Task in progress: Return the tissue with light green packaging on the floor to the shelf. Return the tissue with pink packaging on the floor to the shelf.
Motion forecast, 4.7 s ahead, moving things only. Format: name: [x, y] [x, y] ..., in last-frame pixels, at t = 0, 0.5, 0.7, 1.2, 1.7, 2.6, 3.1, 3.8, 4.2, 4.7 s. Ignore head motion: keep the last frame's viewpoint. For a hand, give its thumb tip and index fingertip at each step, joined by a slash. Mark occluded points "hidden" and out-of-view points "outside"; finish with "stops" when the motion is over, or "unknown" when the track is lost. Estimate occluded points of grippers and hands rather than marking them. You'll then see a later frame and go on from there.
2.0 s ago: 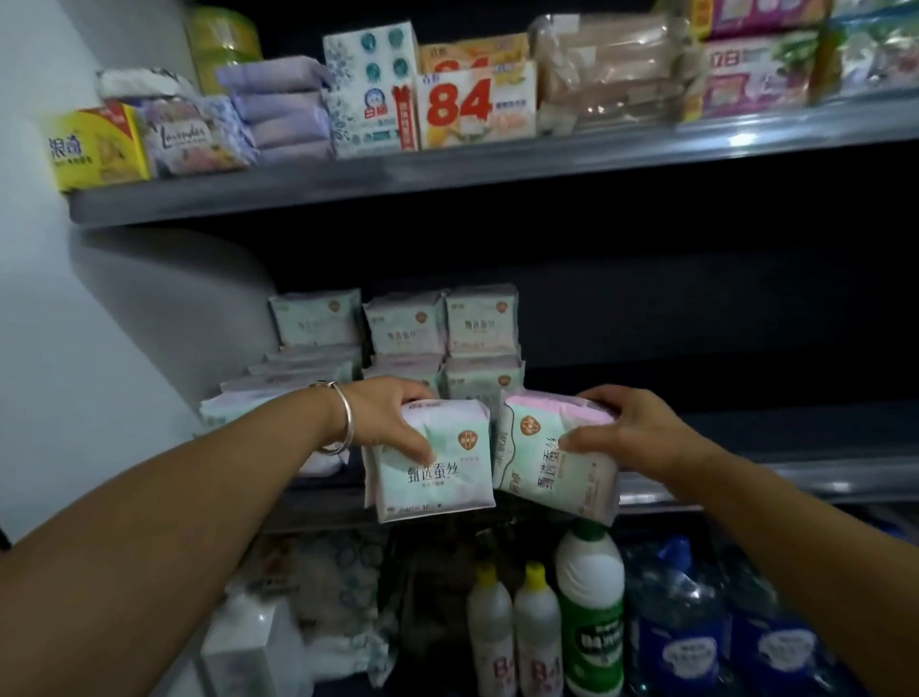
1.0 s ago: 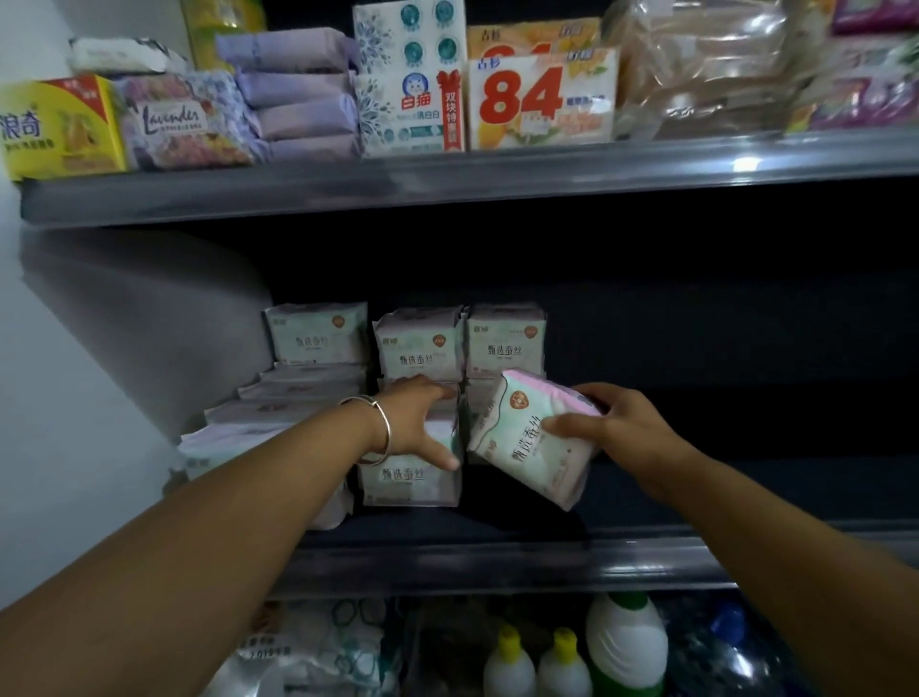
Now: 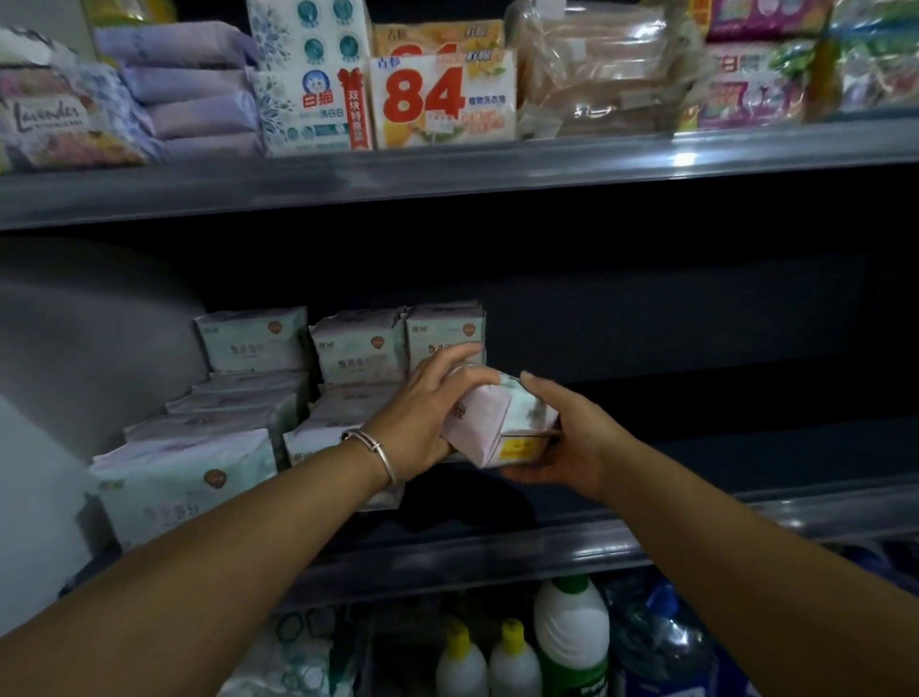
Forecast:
light green tissue pack: [500, 421] [492, 406] [489, 394] [467, 451] stops
pink tissue pack: hidden hidden hidden hidden hidden outside outside outside outside [844, 615]
left hand: [470, 440]/[501, 375] [445, 397]/[439, 367] [481, 386]/[464, 382] [473, 465]/[477, 381] [448, 446]/[458, 417] outside outside outside outside [820, 573]/[740, 513]
right hand: [516, 376]/[499, 403] [508, 408]/[518, 383] [501, 402]/[513, 378] [468, 476]/[482, 409] [496, 471]/[506, 423] outside outside outside outside outside

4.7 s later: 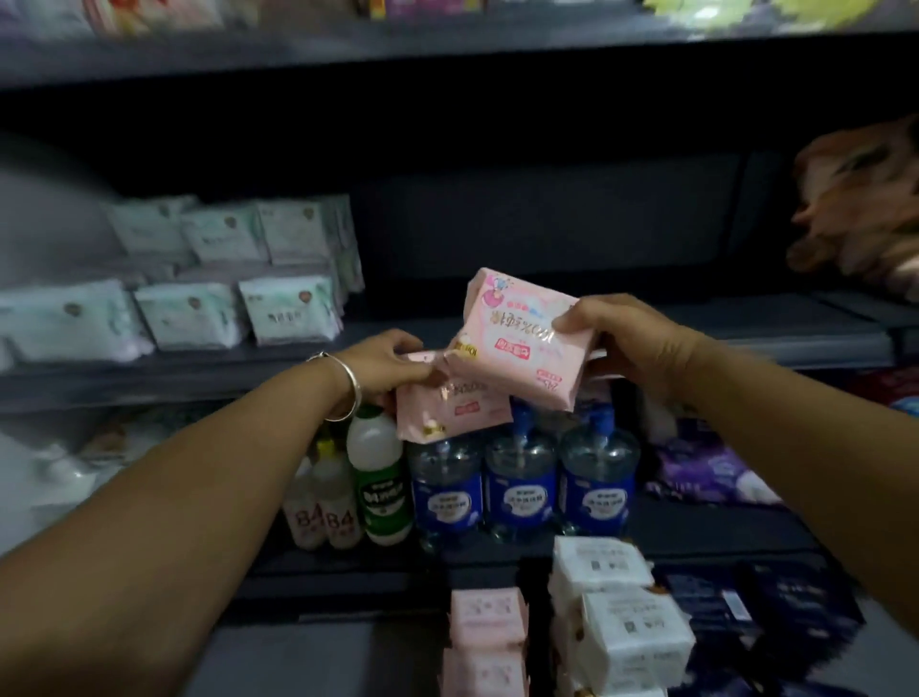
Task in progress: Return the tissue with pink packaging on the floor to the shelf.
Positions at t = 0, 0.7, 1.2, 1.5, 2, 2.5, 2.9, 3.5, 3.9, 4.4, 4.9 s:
pink tissue pack: [449, 400] [439, 281] [441, 221] [443, 245] [439, 276] [419, 280] [412, 264] [405, 254] [400, 247] stops
pink tissue pack: [523, 339] [537, 245] [514, 241] [512, 233] [501, 245] [481, 258] [460, 254] [458, 251] [453, 243] [432, 276] [399, 271]
left hand: [445, 375]/[431, 344] [428, 273]/[407, 254] [435, 232]/[434, 236] [451, 259]/[434, 244] [432, 289]/[417, 270] [418, 294]/[414, 255] [400, 258]/[405, 239] [419, 225]/[421, 236] [447, 254]/[436, 230] [407, 284]/[407, 237] [386, 286]/[373, 278]
right hand: [552, 329]/[542, 333] [553, 248]/[559, 241] [527, 238]/[539, 242] [523, 232]/[537, 239] [507, 242]/[525, 244] [489, 255]/[504, 252] [467, 251]/[480, 247] [466, 247]/[474, 253] [454, 261]/[472, 246] [430, 281]/[457, 251] [406, 280]/[424, 241]

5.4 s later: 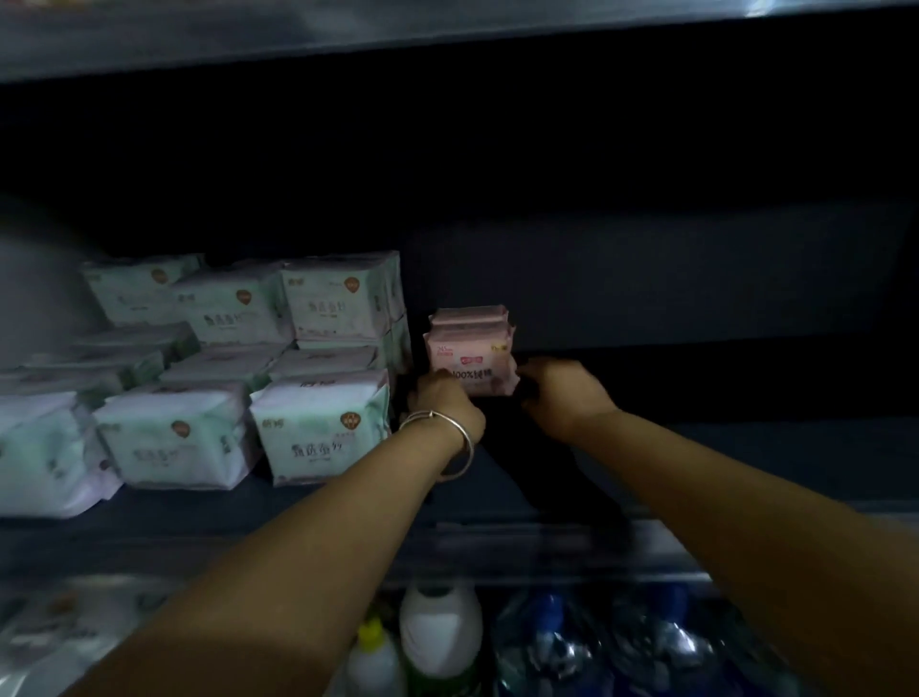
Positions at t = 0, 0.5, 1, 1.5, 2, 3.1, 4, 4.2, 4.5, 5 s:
pink tissue pack: hidden outside outside outside outside [599, 541] [477, 399] [476, 396] stops
pink tissue pack: hidden outside outside outside outside outside [633, 345] [616, 341] [597, 348] [571, 370]
left hand: [469, 417]/[449, 385] outside/[579, 670] outside outside outside [623, 552]/[589, 518] [480, 408]/[478, 346] [475, 407]/[479, 340] [473, 399]/[485, 334] [433, 355]/[455, 317]
right hand: [525, 392]/[516, 384] outside/[684, 662] outside outside outside outside/[913, 639] [632, 361]/[651, 317] [616, 356]/[630, 312] [600, 365]/[610, 317] [579, 385]/[584, 334]

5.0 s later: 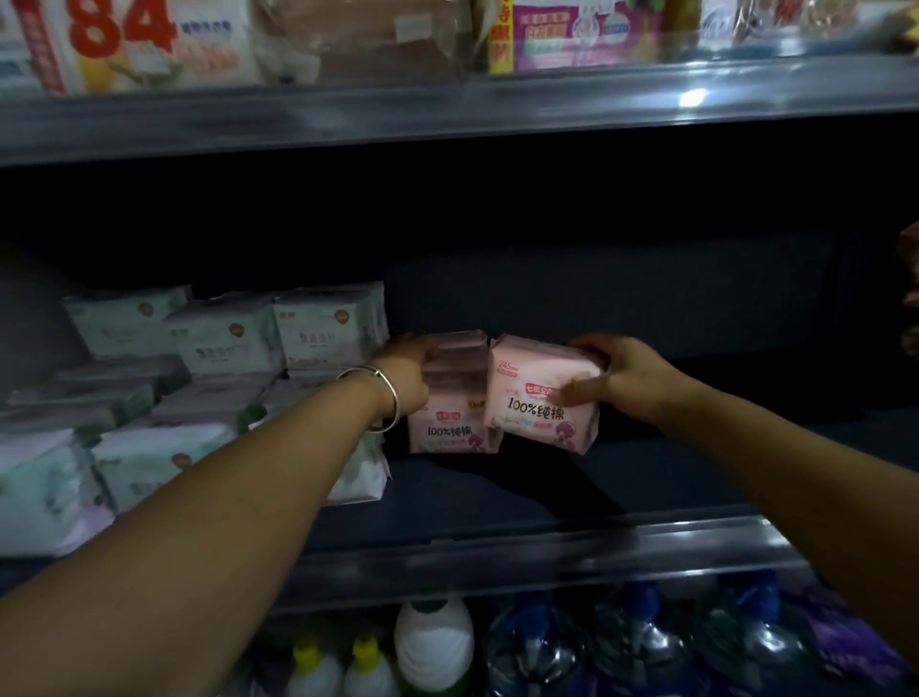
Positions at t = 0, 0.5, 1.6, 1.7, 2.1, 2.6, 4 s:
pink tissue pack: [544, 394] [552, 409] [496, 438] stops
left hand: [419, 382]/[438, 345] [440, 424]/[437, 378] [464, 630]/[495, 578] outside/[532, 687] outside outside outside/[575, 578]
right hand: [551, 406]/[555, 360] [560, 419]/[568, 362] [611, 625]/[609, 550] outside/[634, 676] outside outside outside

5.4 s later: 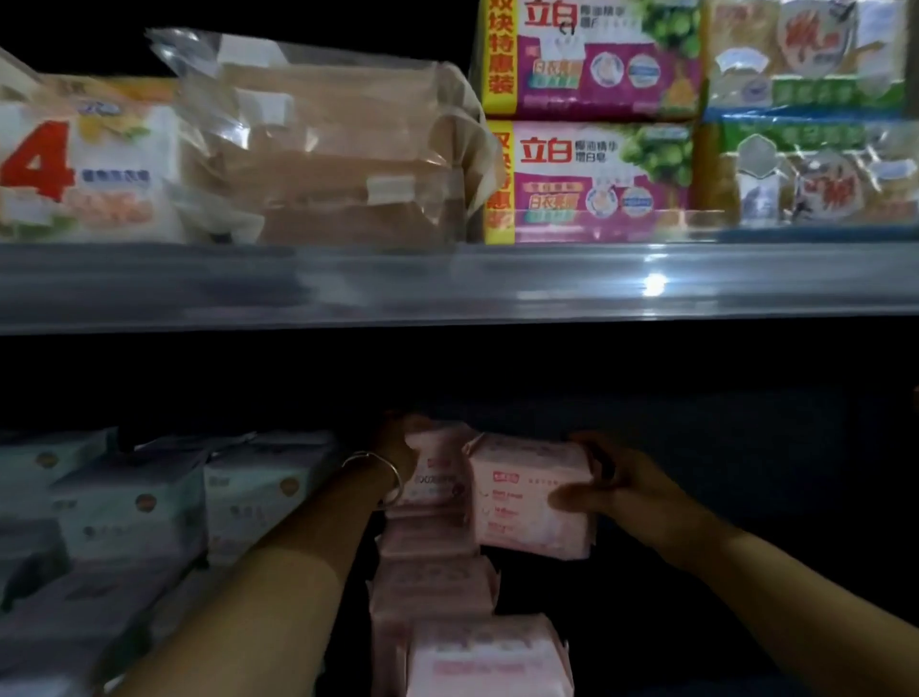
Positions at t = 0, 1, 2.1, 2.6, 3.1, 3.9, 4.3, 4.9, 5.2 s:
pink tissue pack: [530, 496] [438, 477] [433, 530] [430, 503] [431, 479] [454, 484] [458, 482] [533, 457] [468, 467]
left hand: [410, 453]/[426, 429] [379, 463]/[377, 431] [404, 600]/[394, 523] [399, 488]/[371, 461] [368, 446]/[386, 462] [416, 470]/[425, 432] [453, 498]/[427, 432] [383, 489]/[391, 469] [388, 467]/[390, 457]
right hand: [551, 501]/[556, 441] [453, 473]/[465, 426] [557, 595]/[547, 539] [463, 511]/[467, 496] [483, 427]/[477, 458] [467, 486]/[489, 446] [467, 509]/[480, 468] [526, 460]/[570, 427] [469, 488]/[490, 443]

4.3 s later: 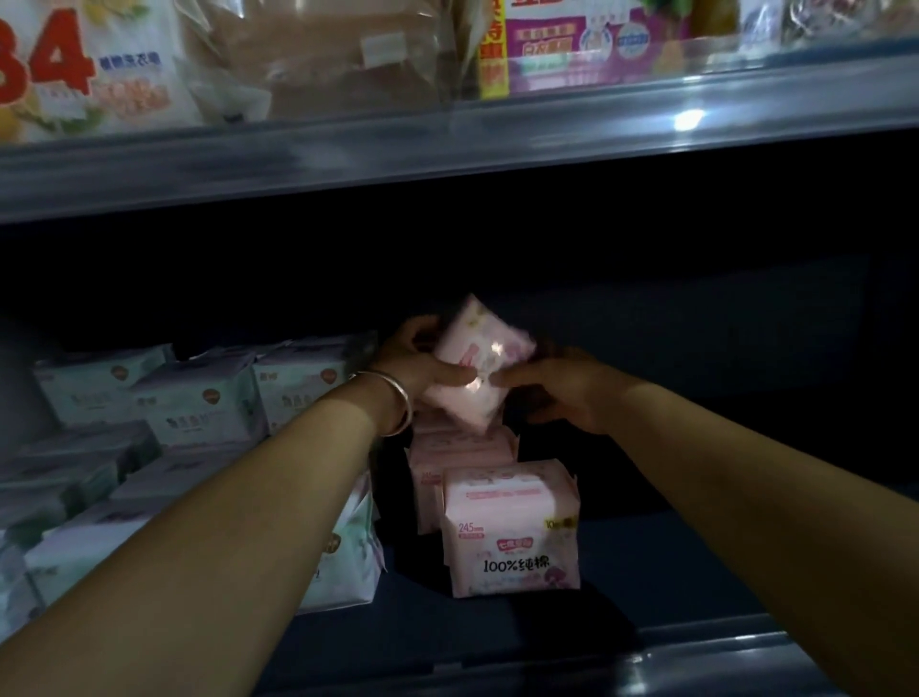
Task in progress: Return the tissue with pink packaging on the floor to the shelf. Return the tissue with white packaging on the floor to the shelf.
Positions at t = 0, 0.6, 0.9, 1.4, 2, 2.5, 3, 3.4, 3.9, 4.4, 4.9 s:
pink tissue pack: hidden [452, 367] [452, 355] [451, 337] [451, 337] hidden hidden hidden hidden hidden hidden
pink tissue pack: [477, 365] [545, 342] [486, 356] [457, 384] stops
white tissue pack: hidden hidden hidden hidden outside outside outside outside outside outside [864, 576]
left hand: [473, 375]/[445, 324] [411, 376]/[416, 360] [413, 359]/[414, 352] [411, 382]/[403, 375] [444, 486]/[436, 424] outside outside outside outside outside outside/[781, 497]
right hand: [486, 383]/[496, 353] [539, 343]/[580, 312] [488, 370]/[505, 332] [468, 384]/[479, 331] [604, 462]/[568, 411] outside outside outside outside unknown

